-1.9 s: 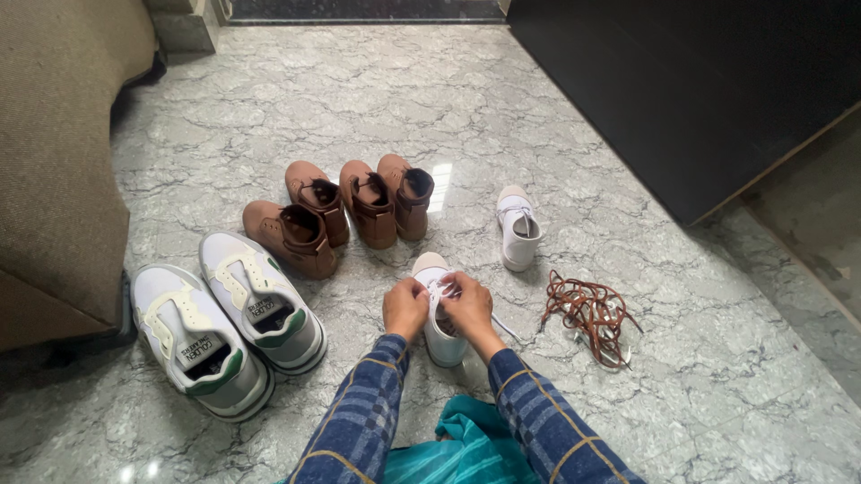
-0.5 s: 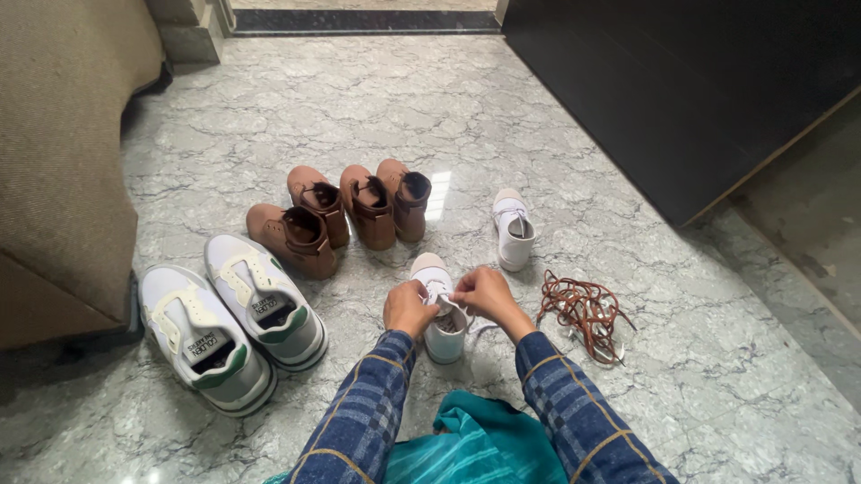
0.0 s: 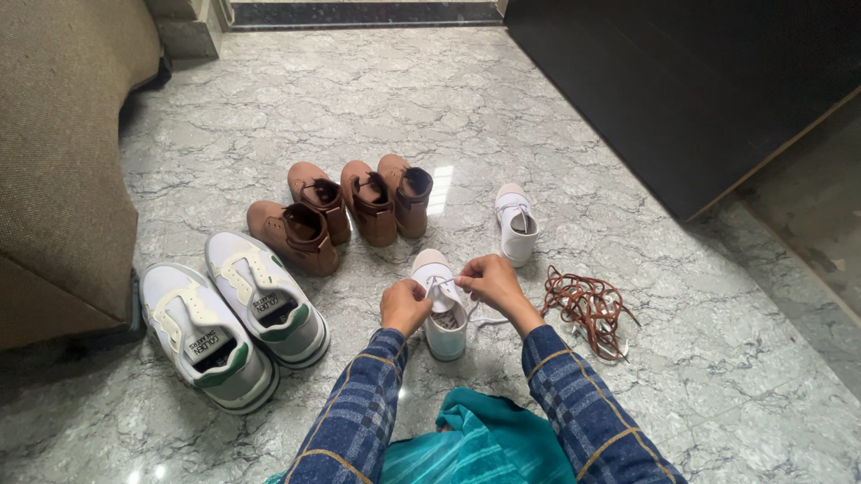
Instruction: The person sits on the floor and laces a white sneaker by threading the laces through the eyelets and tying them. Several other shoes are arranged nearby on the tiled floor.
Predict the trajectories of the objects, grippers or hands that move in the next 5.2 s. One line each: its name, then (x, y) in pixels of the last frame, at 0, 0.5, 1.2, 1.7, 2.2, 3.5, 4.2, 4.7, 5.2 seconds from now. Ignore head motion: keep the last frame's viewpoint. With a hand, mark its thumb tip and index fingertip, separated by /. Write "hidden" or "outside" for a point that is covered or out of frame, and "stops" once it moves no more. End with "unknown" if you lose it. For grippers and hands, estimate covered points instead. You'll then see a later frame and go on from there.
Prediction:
left hand: (426, 302)/(423, 298) (441, 300)/(420, 288) (433, 294)/(427, 290) (438, 297)/(428, 291) (431, 291)/(425, 292) (428, 303)/(420, 298) (440, 301)/(420, 263) (449, 305)/(434, 304) (436, 305)/(427, 290)
right hand: (457, 280)/(462, 282) (449, 288)/(453, 283) (436, 288)/(439, 285) (451, 300)/(457, 293) (452, 284)/(455, 279) (440, 250)/(437, 252) (448, 285)/(447, 277) (449, 274)/(449, 273) (453, 279)/(454, 275)

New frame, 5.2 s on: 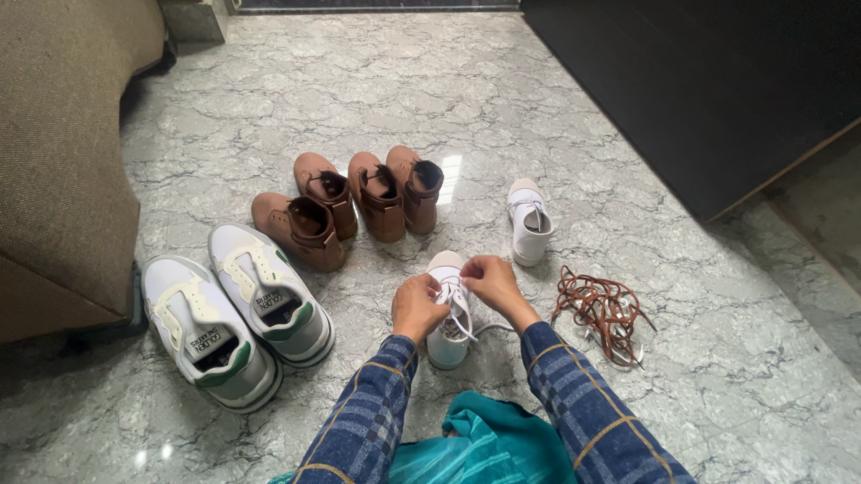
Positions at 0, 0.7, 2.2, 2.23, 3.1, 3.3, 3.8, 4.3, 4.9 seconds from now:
small white canvas sneaker: (448, 313) (452, 312) (453, 324) (453, 323) (445, 334) stops
white shoelace: (453, 294) (451, 288) (453, 274) (454, 272) (449, 267) (450, 263) (438, 278) (434, 267) (451, 241)
left hand: (446, 306)/(437, 291) (456, 304)/(437, 293) (446, 241)/(450, 245) (447, 239)/(451, 242) (455, 219)/(460, 222) (444, 204)/(451, 202) (441, 283)/(442, 283) (432, 255)/(439, 267) (463, 214)/(473, 228)
right hand: (464, 281)/(465, 275) (457, 274)/(461, 274) (451, 289)/(445, 270) (451, 287)/(445, 273) (446, 286)/(443, 276) (437, 289)/(439, 293) (438, 258)/(438, 268) (446, 303)/(463, 307) (440, 297)/(444, 275)

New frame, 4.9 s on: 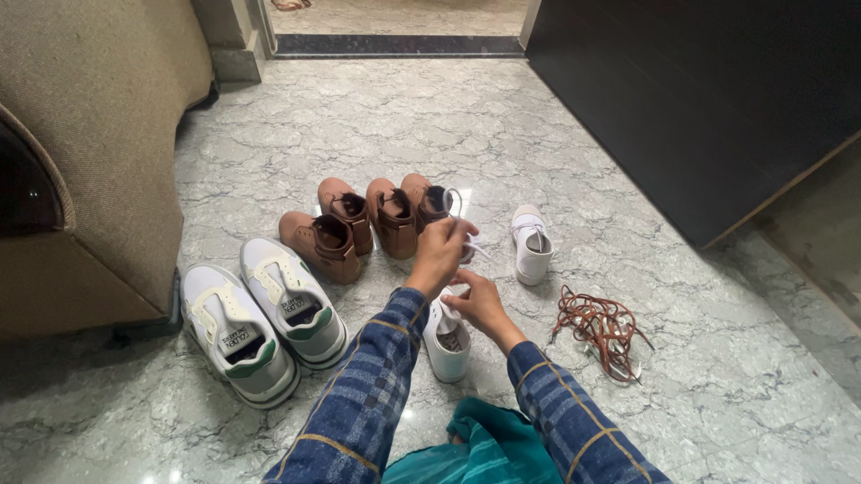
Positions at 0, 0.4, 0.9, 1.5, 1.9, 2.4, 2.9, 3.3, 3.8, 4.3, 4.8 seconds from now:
white shoelace: (455, 246) (439, 287) (443, 297) (448, 295) (447, 300) stops
left hand: (466, 222)/(474, 235) (434, 279)/(434, 284) (431, 296)/(422, 281) (432, 287)/(432, 283) (440, 306)/(438, 303) (439, 312)/(432, 313) (436, 310)/(431, 310) (435, 316)/(432, 308) (441, 314)/(434, 310) (442, 313)/(433, 308) (438, 308)/(434, 304)
right hand: (444, 300)/(449, 281) (447, 324)/(455, 302) (456, 305)/(453, 297) (459, 303)/(456, 297) (455, 307)/(453, 302) (454, 305)/(448, 298) (446, 306)/(447, 302) (447, 308)/(447, 305) (447, 309)/(447, 304) (447, 309)/(448, 306) (454, 305)/(446, 301)

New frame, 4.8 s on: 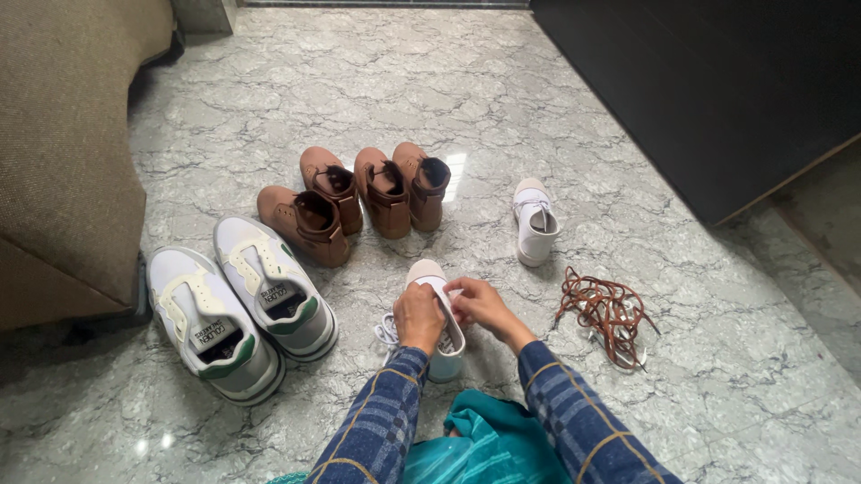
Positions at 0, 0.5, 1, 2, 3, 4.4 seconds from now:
white shoelace: (445, 298) (444, 293) (447, 288) (474, 270) (441, 293) (436, 294)
left hand: (436, 300)/(432, 295) (436, 299)/(430, 297) (445, 300)/(434, 299) (443, 330)/(422, 298) (438, 289)/(433, 282) (435, 283)/(428, 278)
right hand: (454, 297)/(445, 292) (449, 296)/(442, 290) (452, 285)/(449, 283) (530, 218)/(529, 216) (452, 292)/(448, 281) (448, 296)/(444, 259)

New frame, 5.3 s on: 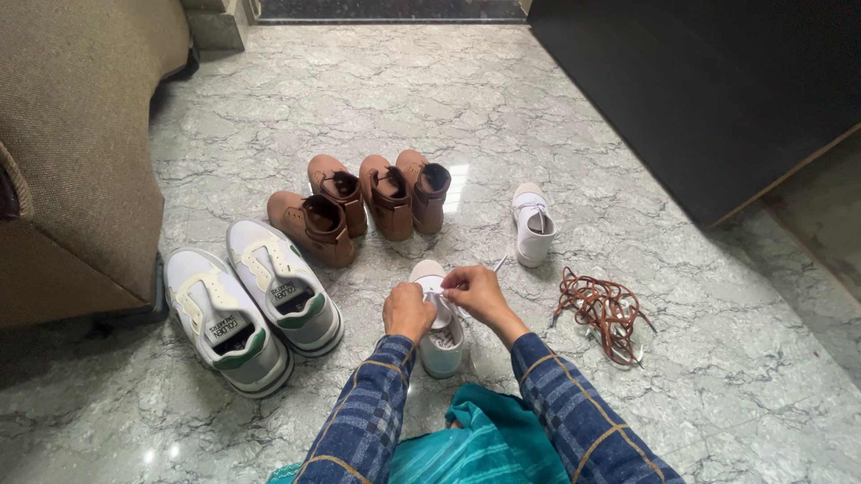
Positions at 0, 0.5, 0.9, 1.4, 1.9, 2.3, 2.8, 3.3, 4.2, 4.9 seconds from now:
right hand: (445, 293)/(445, 287) (428, 297)/(434, 293) (434, 297)/(436, 297) (438, 300)/(441, 297) (439, 303)/(435, 301) (438, 306)/(435, 301) (436, 300)/(438, 302) stops

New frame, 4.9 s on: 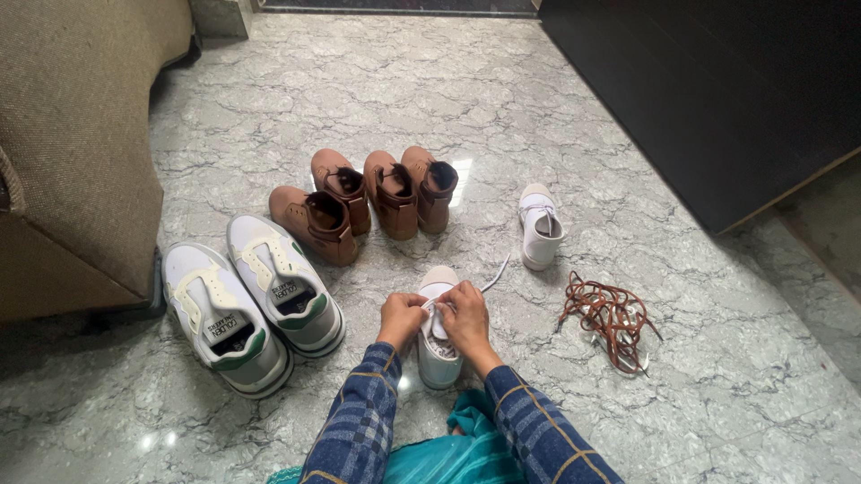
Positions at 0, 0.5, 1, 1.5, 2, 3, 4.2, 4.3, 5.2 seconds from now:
left hand: (424, 313)/(427, 303) (423, 310)/(427, 301) (421, 310)/(427, 301) (423, 311)/(429, 302) (424, 300)/(432, 303) (429, 303)/(429, 301) (395, 241)/(397, 241) (377, 220)/(380, 220) (428, 301)/(427, 298)
right hand: (439, 305)/(441, 304) (439, 307)/(440, 304) (446, 305)/(445, 301) (443, 307)/(442, 303) (440, 307)/(442, 305) (442, 308)/(441, 301) (472, 300)/(465, 288) (478, 303)/(464, 290) (463, 312)/(464, 307)

